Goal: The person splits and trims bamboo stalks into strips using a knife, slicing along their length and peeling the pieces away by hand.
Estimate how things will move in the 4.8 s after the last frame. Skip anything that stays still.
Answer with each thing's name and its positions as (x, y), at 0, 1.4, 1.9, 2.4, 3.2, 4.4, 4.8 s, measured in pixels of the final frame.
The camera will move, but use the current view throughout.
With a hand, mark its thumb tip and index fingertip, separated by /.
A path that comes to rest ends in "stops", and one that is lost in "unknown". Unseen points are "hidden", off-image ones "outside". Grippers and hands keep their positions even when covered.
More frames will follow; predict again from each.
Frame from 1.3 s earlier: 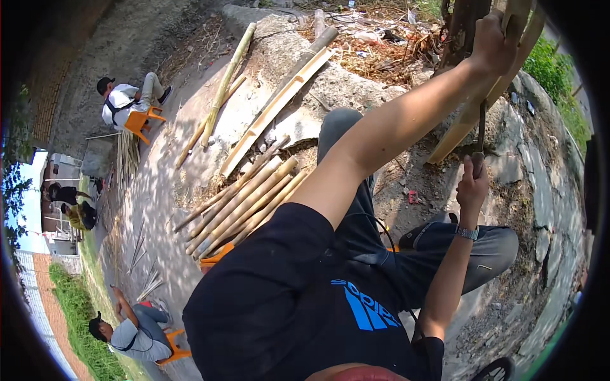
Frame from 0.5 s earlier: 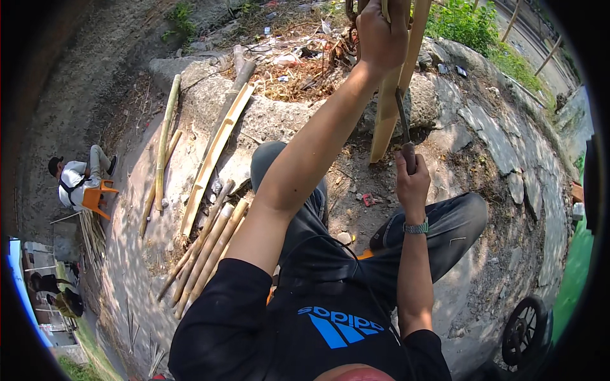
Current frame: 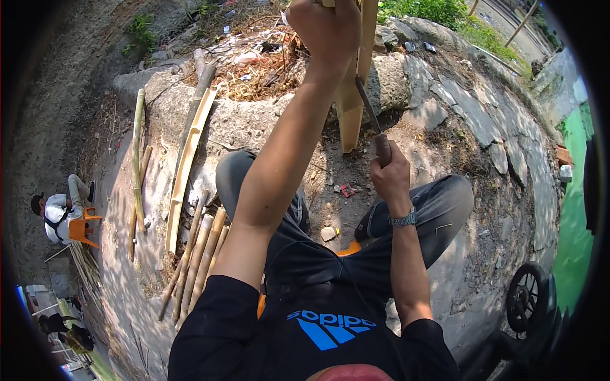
machete with wooden handle: (372, 116) (355, 108) (361, 104) (394, 61) (356, 115) (486, 126) (356, 137)
wide split bamboo half: (347, 71) (320, 47) (329, 37) (363, 61) (351, 55) hidden (319, 68)
thin bamboo strip: (367, 38) (340, 26) (347, 9) (356, 24) (368, 49) hidden (344, 69)
left hand: outside outside (328, 18)/(320, 11) outside outside/(335, 4) unknown
right hand: (378, 155)/(383, 146) (362, 133)/(369, 147) (371, 132)/(376, 142) (413, 109)/(415, 119) (352, 147)/(359, 154) (469, 73)/(452, 118) (366, 160)/(369, 170)

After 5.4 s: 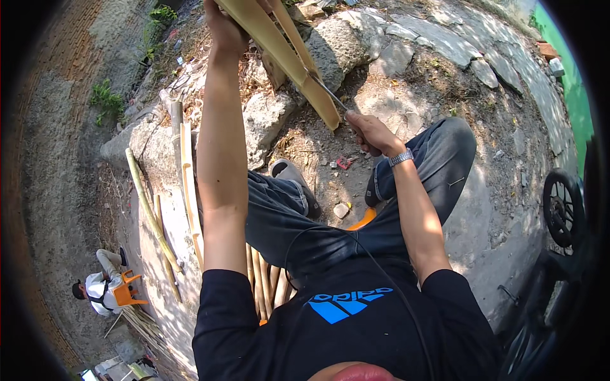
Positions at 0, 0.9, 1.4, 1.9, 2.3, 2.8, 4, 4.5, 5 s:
machete with wooden handle: (332, 96) (319, 96) (327, 117) (327, 116) (320, 113) (339, 102) (307, 59) (329, 47) (325, 49)
wide split bamboo half: (276, 48) (255, 52) (262, 56) (239, 59) (248, 69) (261, 75) (269, 56) (290, 28) hidden
thin bamboo strip: (294, 36) (264, 28) (276, 44) (253, 36) (256, 49) (272, 63) hidden hidden hidden
left hand: outside (189, 1)/outside (220, 29)/(236, 23) (173, 52)/(224, 31) (194, 42)/(223, 41) (203, 35)/(231, 26) outside outside unknown
right hand: (349, 109)/(358, 129) (336, 109)/(347, 129) (338, 136)/(346, 146) (340, 140)/(348, 153) (337, 141)/(351, 147) (372, 125)/(381, 119) (330, 90)/(346, 112) (352, 78)/(363, 97) (335, 66)/(343, 79)

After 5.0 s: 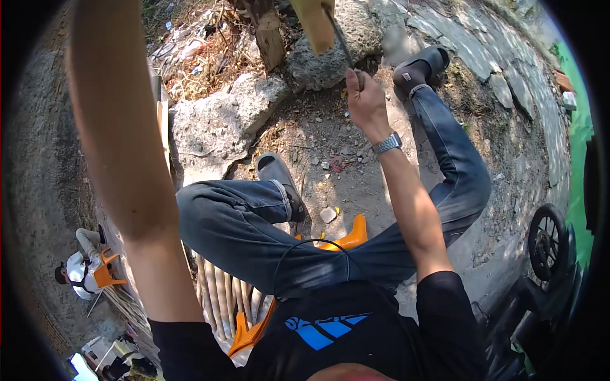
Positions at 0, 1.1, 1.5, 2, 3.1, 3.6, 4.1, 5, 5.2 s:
machete with wooden handle: (341, 43) (314, 59) (341, 55) (349, 66) (336, 65) (347, 62) (333, 49) (311, 48) (320, 46)
wide split bamboo half: hidden (303, 1) outside (313, 16) (295, 12) (316, 5) (308, 22) (287, 10) (277, 1)
thin bamboo strip: hidden (319, 7) outside (330, 14) (313, 3) outside (326, 18) (323, 7) (355, 10)
right hand: (353, 69)/(357, 83) (303, 76)/(304, 98) (356, 79)/(368, 98) (354, 84)/(360, 95) (341, 86)/(344, 98) (353, 89)/(354, 104) (335, 74)/(337, 82) (317, 70)/(305, 94) (326, 67)/(323, 92)

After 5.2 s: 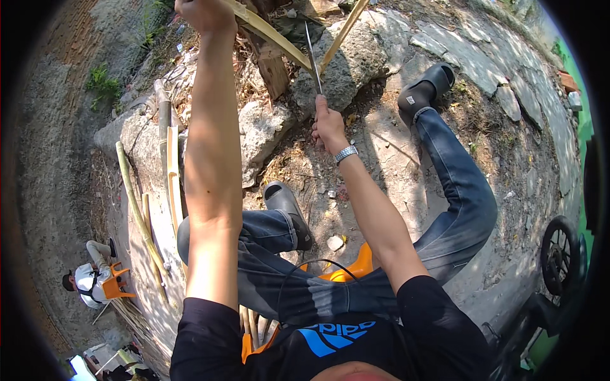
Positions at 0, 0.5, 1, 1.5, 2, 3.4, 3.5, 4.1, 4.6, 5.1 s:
machete with wooden handle: (314, 69) (363, 82) (371, 114) (374, 101) (309, 172) hidden hidden hidden hidden hidden
wide split bamboo half: (259, 27) (202, 26) (142, 96) (141, 148) (128, 108) outside outside outside outside outside
thin bamboo strip: (345, 29) (367, 18) (356, 67) (354, 130) stops
left hand: outside (117, 10)/outside (61, 96)/(79, 48) (101, 137)/(112, 87) (46, 145)/(47, 98) outside outside outside outside outside
right hand: (320, 91)/(319, 117) (377, 116)/(376, 141) (379, 142)/(377, 165) (389, 178)/(372, 195) (337, 205)/(333, 228) unknown

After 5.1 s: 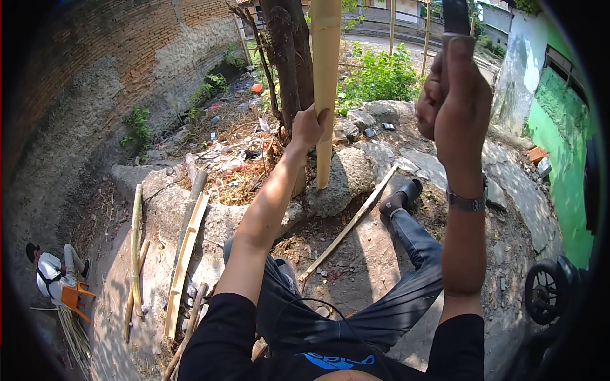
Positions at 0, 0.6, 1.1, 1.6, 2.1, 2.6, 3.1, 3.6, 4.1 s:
machete with wooden handle: (456, 14) (333, 37) (346, 45) (362, 50) (425, 148) (417, 138) (347, 63) (367, 63) (363, 66)
wide split bamboo half: (325, 76) (312, 85) (323, 86) (323, 85) (325, 124) (313, 161) (312, 94) (321, 114) (309, 114)
left hand: (326, 107)/(323, 101) (318, 110)/(316, 98) outside/(294, 0) outside/(304, 5) (325, 68)/(319, 67) (327, 46)/(318, 40) (282, 13)/(273, 9) (308, 10)/(306, 17) outside/(266, 5)
right hand: (462, 42)/(430, 73) (339, 105)/(347, 108) (358, 104)/(363, 113) (378, 106)/(376, 120) (407, 59)/(415, 102) (406, 87)/(410, 110) (360, 97)/(373, 116) (374, 95)/(390, 120) (382, 110)/(383, 100)

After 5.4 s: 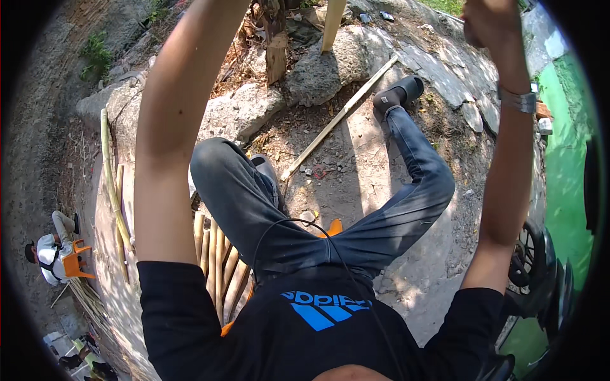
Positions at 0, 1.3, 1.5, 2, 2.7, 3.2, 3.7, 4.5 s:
machete with wooden handle: (471, 33) outside outside hidden outside outside outside hidden
wide split bamboo half: (334, 21) outside outside outside outside outside outside outside
right hand: outside (447, 15)/(452, 21) (448, 25)/(452, 28) outside/(490, 20) outside/(417, 9) (365, 16)/(374, 33) (426, 60)/(435, 68) unknown

